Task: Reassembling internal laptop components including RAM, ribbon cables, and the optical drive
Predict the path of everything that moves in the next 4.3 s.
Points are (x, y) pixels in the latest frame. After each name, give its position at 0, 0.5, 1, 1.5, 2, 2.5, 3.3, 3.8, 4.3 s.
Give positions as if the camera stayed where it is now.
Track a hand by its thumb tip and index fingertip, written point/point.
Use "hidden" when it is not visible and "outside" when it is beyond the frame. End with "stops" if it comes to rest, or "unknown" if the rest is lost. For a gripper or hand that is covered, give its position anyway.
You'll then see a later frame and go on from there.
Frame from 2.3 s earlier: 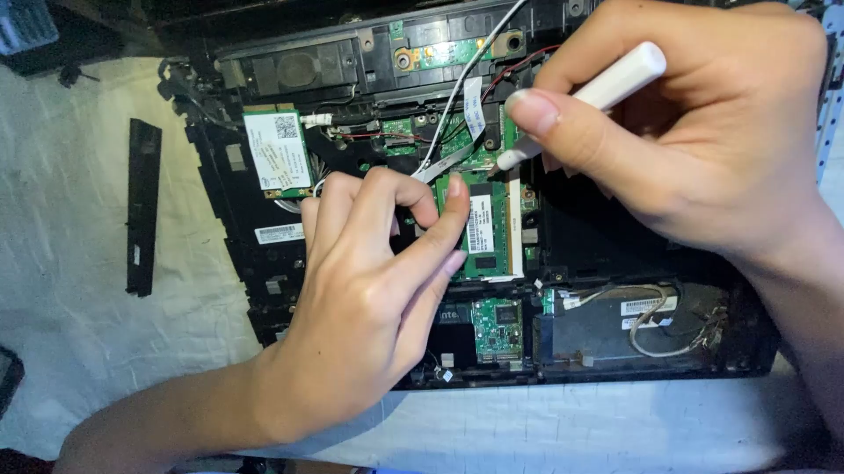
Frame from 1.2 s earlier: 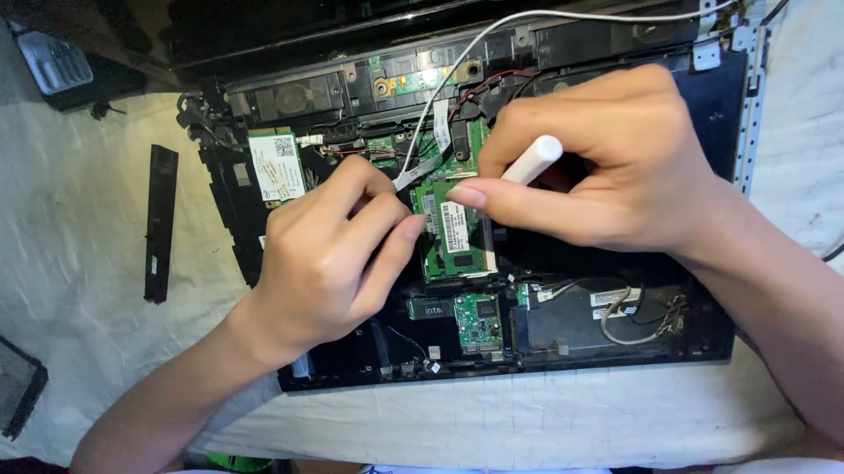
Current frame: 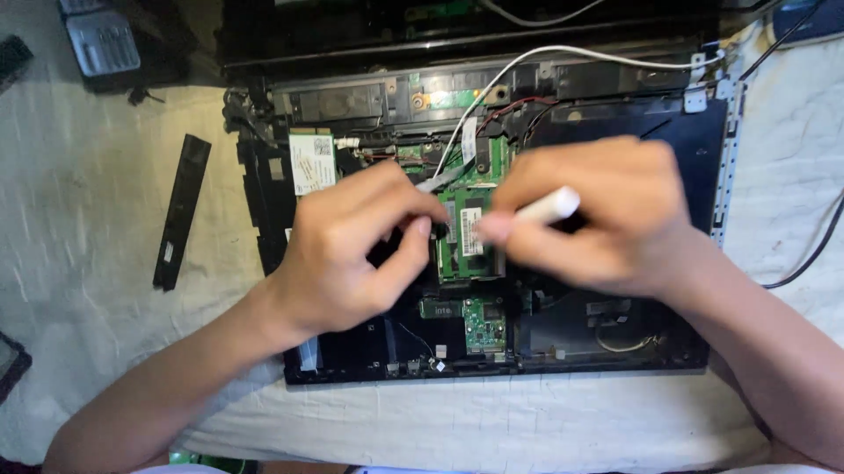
white precision screwdriver: (534, 215) (488, 250) (536, 211) (587, 125) (526, 179) (517, 188) (449, 217) (448, 219) (605, 157)
left hand: (431, 215)/(441, 221) (433, 214)/(440, 219) (433, 215)/(442, 217) (437, 215)/(448, 218) (423, 199)/(435, 198) (432, 204)/(451, 193) (428, 202)/(410, 225) (429, 204)/(414, 224) (438, 203)/(452, 195)
right hand: (479, 231)/(503, 224) (454, 265)/(480, 261) (486, 234)/(492, 222) (540, 109)/(558, 128) (479, 188)/(497, 185) (475, 191)/(491, 186) (422, 198)/(484, 200) (419, 214)/(473, 202) (534, 144)/(575, 165)

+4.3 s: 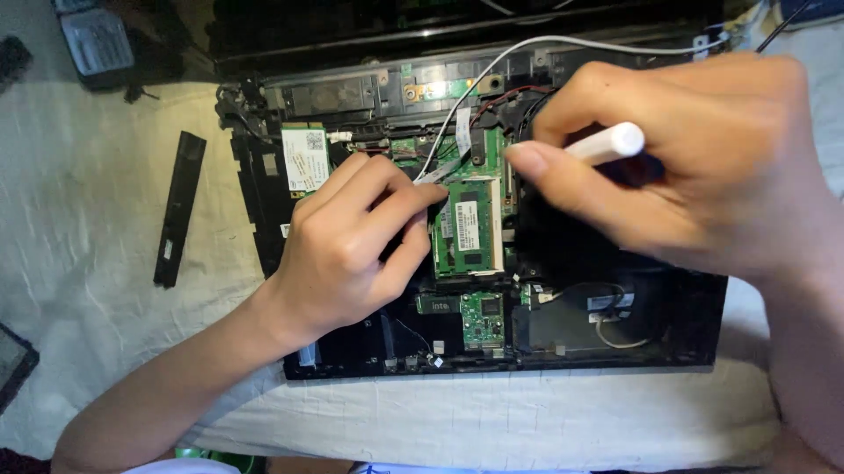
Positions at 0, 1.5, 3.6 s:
left hand: (423, 199)/(437, 191) (410, 181)/(405, 165) (413, 193)/(401, 194)
right hand: (515, 138)/(557, 158) (494, 201)/(472, 199) unknown

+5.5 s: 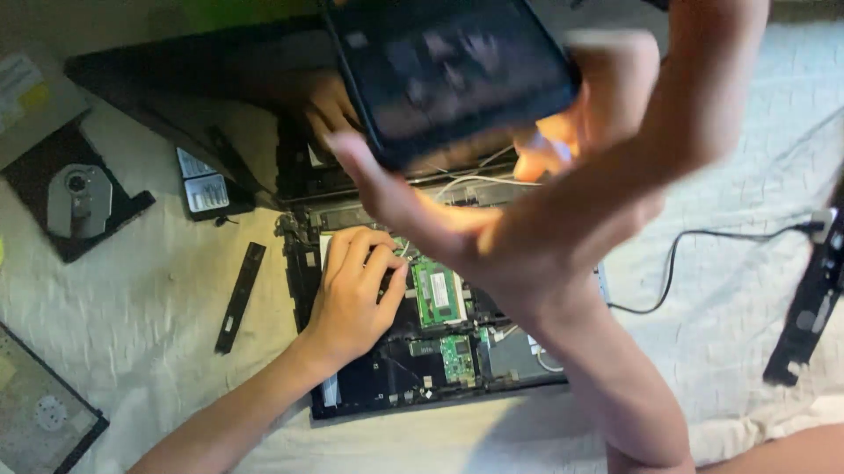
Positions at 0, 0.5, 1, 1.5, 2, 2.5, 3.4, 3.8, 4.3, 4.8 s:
white precision screwdriver: hidden hidden hidden hidden hidden hidden (603, 224) (529, 236) (519, 236) hidden
black palm rest panel with touchpad: (815, 296) (815, 296) (815, 296) outside (753, 277) (559, 334) (435, 272) stops
white flat ribbon cable: hidden (423, 256) (437, 258) (448, 261) (419, 271) (420, 262) hidden hidden hidden hidden
left hand: (404, 263)/(396, 267) (402, 269)/(395, 269) (392, 262)/(387, 268) (402, 265)/(396, 271) (398, 265)/(387, 274) (343, 251)/(340, 260) (470, 341)/(465, 282) (466, 337)/(464, 281) (457, 337)/(461, 283) (455, 336)/(463, 282)
right hand: (645, 157)/(420, 179) (446, 163)/(662, 127) outside (840, 215)/outside unknown

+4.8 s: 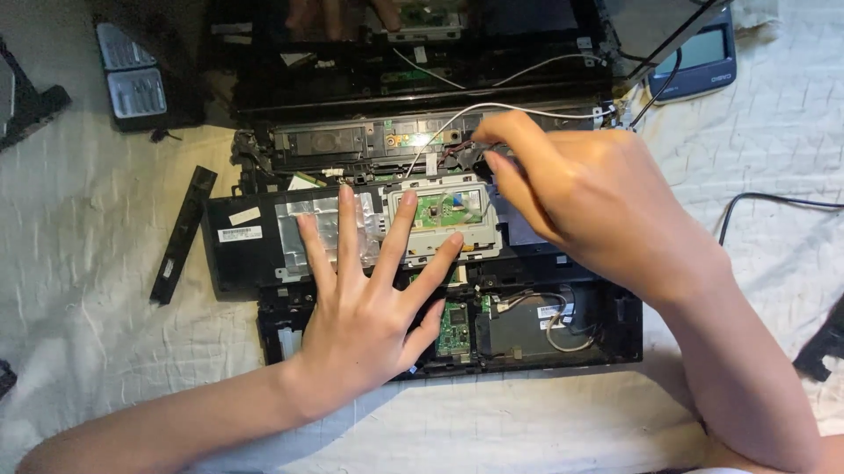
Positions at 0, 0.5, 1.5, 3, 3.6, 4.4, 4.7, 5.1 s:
right hand: (495, 160)/(493, 143) (479, 191)/(510, 151) (497, 197)/(516, 169) (501, 189)/(533, 151) (506, 181)/(522, 171) (498, 188)/(522, 165) (523, 184)/(514, 167) (506, 196)/(494, 159)

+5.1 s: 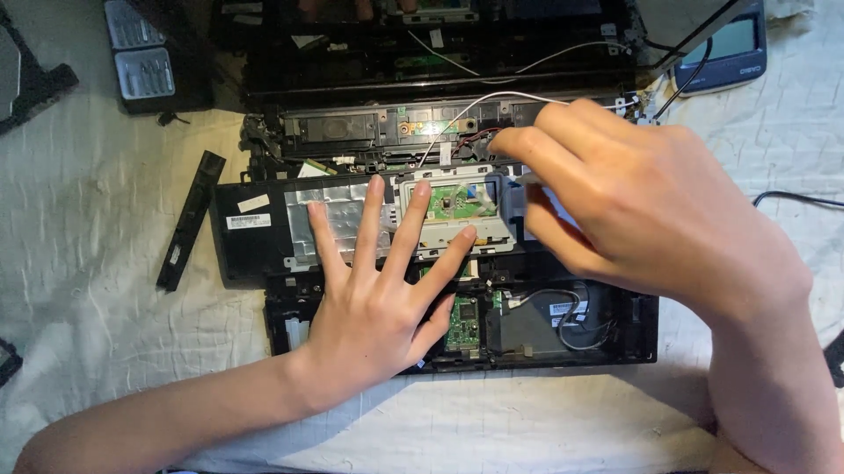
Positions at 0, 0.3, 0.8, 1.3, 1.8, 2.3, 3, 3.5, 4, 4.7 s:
white precision screwdriver: hidden hidden (532, 176) (535, 177) (537, 178) (540, 179) (544, 168) (545, 170) (548, 170) (523, 176)
left hand: (457, 295)/(474, 227) (456, 295)/(475, 228) (477, 310)/(477, 226) (476, 310)/(475, 225) (472, 300)/(477, 227) (469, 299)/(477, 225) (466, 299)/(473, 225) (465, 299)/(472, 225) (444, 250)/(434, 179) (416, 213)/(422, 160)
right hand: (525, 187)/(514, 148) (502, 192)/(526, 130) (496, 217)/(531, 142) (485, 218)/(537, 145) (530, 155)/(539, 168) (530, 197)/(558, 193) (532, 180)/(537, 151) (521, 167)/(555, 179) (528, 167)/(556, 187) (477, 177)/(486, 177)

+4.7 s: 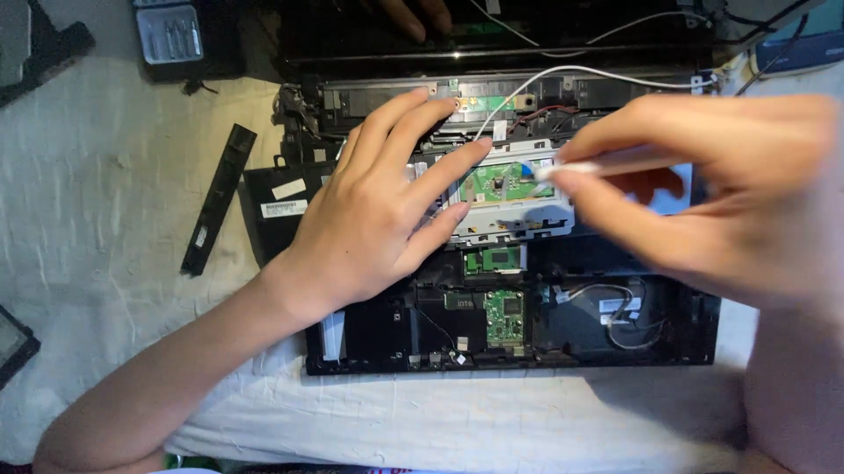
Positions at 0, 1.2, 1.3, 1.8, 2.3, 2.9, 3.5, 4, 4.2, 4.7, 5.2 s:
white precision screwdriver: (609, 165) (554, 168) (556, 166) (554, 168) (554, 165) (553, 166) (550, 169) (555, 158) (570, 164) (632, 141) (615, 135)
black palm rest panel with touchpad: (480, 200) (481, 204) (479, 204) (484, 203) (484, 202) (483, 204) (483, 205) (480, 203) (479, 207) (402, 215) (301, 229)
left hand: (467, 202)/(481, 144) (470, 214)/(472, 141) (469, 215)/(473, 140) (472, 214)/(475, 137) (473, 213)/(474, 138) (472, 212)/(474, 138) (473, 216)/(474, 138) (486, 278)/(492, 153) (474, 264)/(475, 174) (399, 265)/(399, 180) (291, 278)/(283, 161)
right hand: (553, 165)/(563, 164) (516, 171)/(529, 182) (516, 170)/(527, 179) (518, 170)/(529, 180) (517, 166)/(530, 178) (516, 168)/(529, 180) (513, 176)/(527, 182) (519, 171)/(529, 173) (530, 179)/(540, 177) (588, 147)/(594, 139) (570, 143)/(573, 135)

